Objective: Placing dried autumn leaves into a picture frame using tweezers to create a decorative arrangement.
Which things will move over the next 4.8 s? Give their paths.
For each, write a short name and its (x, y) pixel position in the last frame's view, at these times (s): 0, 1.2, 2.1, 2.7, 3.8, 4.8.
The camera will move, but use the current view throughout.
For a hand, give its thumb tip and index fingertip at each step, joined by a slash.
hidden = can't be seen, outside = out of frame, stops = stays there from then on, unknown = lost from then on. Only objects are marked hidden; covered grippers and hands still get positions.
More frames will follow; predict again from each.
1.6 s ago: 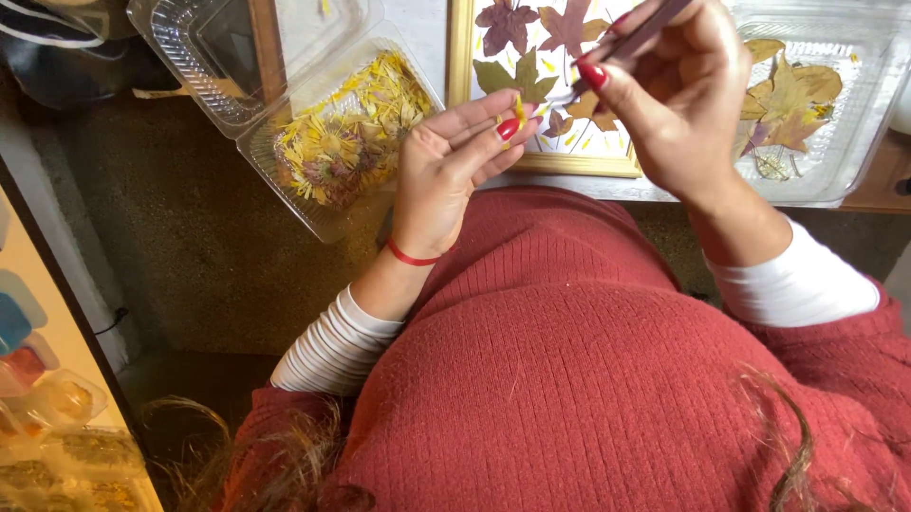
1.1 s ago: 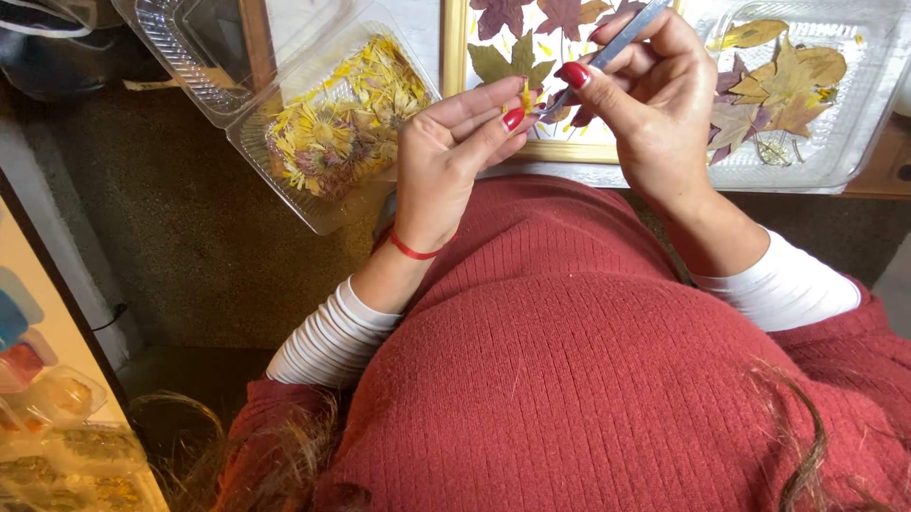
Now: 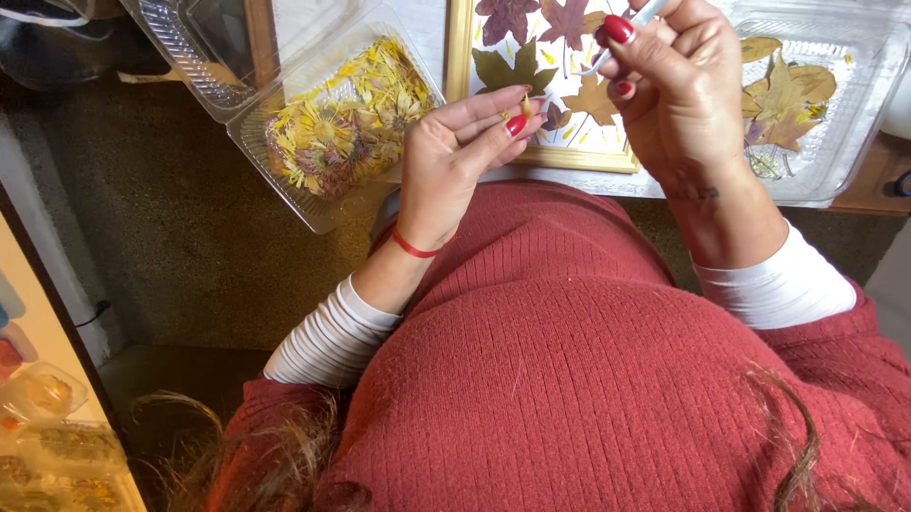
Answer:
metal tweezers: (631, 27) (609, 147) (593, 167) (730, 54) (583, 207) (681, 83)
small bunch of yellow petals: (524, 108) (537, 126) (533, 132) (542, 139) (535, 158) (533, 139)
left hand: (513, 123)/(522, 85) (517, 137)/(531, 104) (515, 145)/(532, 112) (524, 154)/(543, 121) (530, 175)/(553, 128) (519, 146)/(537, 116)
right hand: (622, 28)/(635, 17) (613, 141)/(621, 138) (600, 155)/(596, 157) (669, 56)/(688, 51) (577, 143)/(582, 154) (598, 109)/(611, 106)

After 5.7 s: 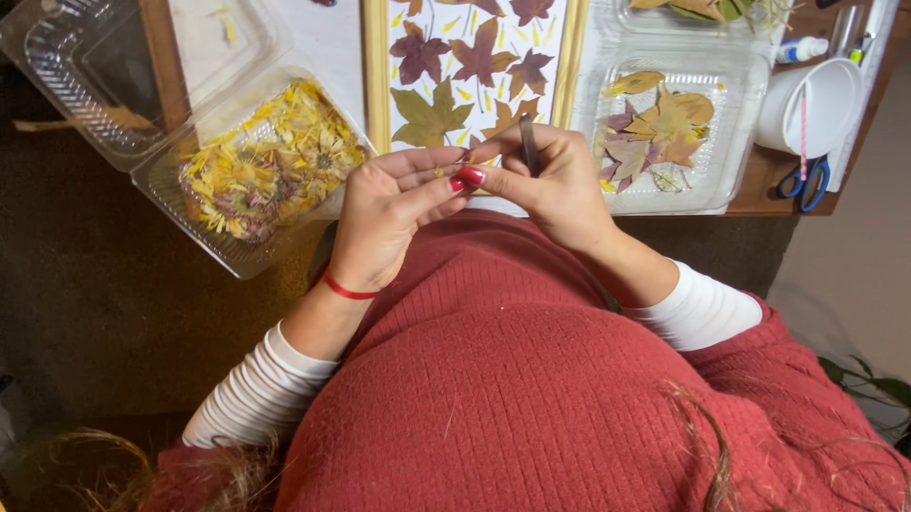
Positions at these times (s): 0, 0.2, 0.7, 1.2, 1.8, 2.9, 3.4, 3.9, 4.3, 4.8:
metal tweezers: (530, 146) (549, 126) (701, 107) (574, 122) (613, 90) (584, 55) (582, 57) (578, 57) (592, 61) (583, 85)
small bunch of yellow petals: (447, 172) (464, 168) (466, 162) (471, 173) (455, 167) (448, 179) (448, 180) (446, 178) (444, 180) (440, 185)
left hand: (450, 177)/(459, 157) (452, 178)/(458, 156) (465, 169)/(471, 148) (471, 176)/(479, 155) (464, 175)/(474, 148) (435, 158)/(457, 144) (436, 160)/(457, 146) (433, 161)/(454, 146) (430, 161)/(453, 144) (424, 166)/(448, 151)
right hand: (478, 173)/(477, 158) (509, 146)/(496, 137) (739, 92)/(695, 98) (544, 149)/(561, 103) (581, 106)/(612, 77) (572, 75)/(592, 46) (573, 73)/(589, 44) (571, 75)/(587, 47) (582, 74)/(608, 46) (594, 87)/(611, 91)

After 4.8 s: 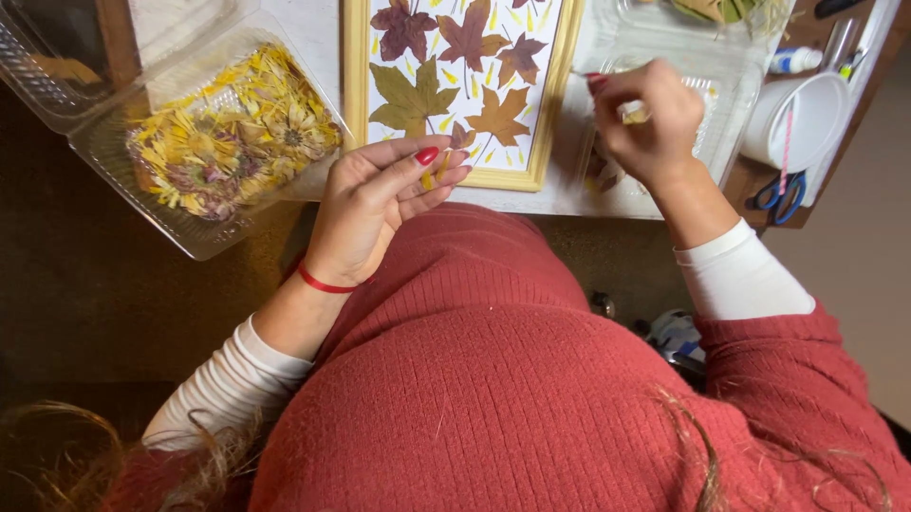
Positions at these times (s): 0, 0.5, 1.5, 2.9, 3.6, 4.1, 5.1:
metal tweezers: (589, 77) (552, 83) (539, 88) hidden (533, 69) (538, 67) (589, 122)
small bunch of yellow petals: (430, 178) (410, 187) (408, 185) (402, 155) (400, 152) (401, 153) (432, 183)
left hand: (414, 157)/(441, 141) (392, 169)/(417, 154) (392, 166)/(416, 150) (371, 128)/(414, 124) (370, 117)/(412, 118) (368, 121)/(410, 120) (376, 134)/(449, 147)
right hand: (601, 80)/(619, 86) (576, 113)/(568, 115) (563, 109)/(552, 106) (555, 163)/(558, 137) (540, 90)/(553, 65) (548, 91)/(560, 61) (580, 123)/(575, 111)

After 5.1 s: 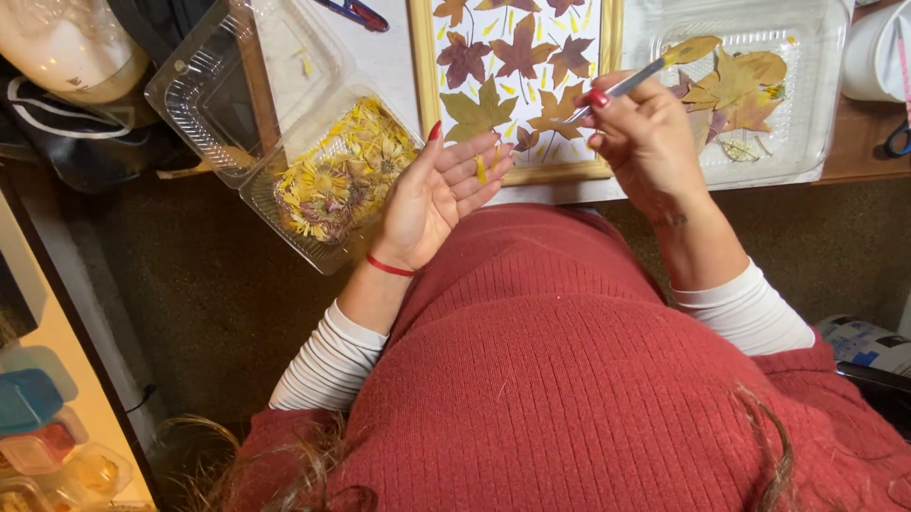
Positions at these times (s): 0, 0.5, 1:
metal tweezers: (621, 88) (557, 96) (546, 92)
right hand: (611, 91)/(605, 82) (539, 115)/(554, 76) (530, 113)/(540, 81)

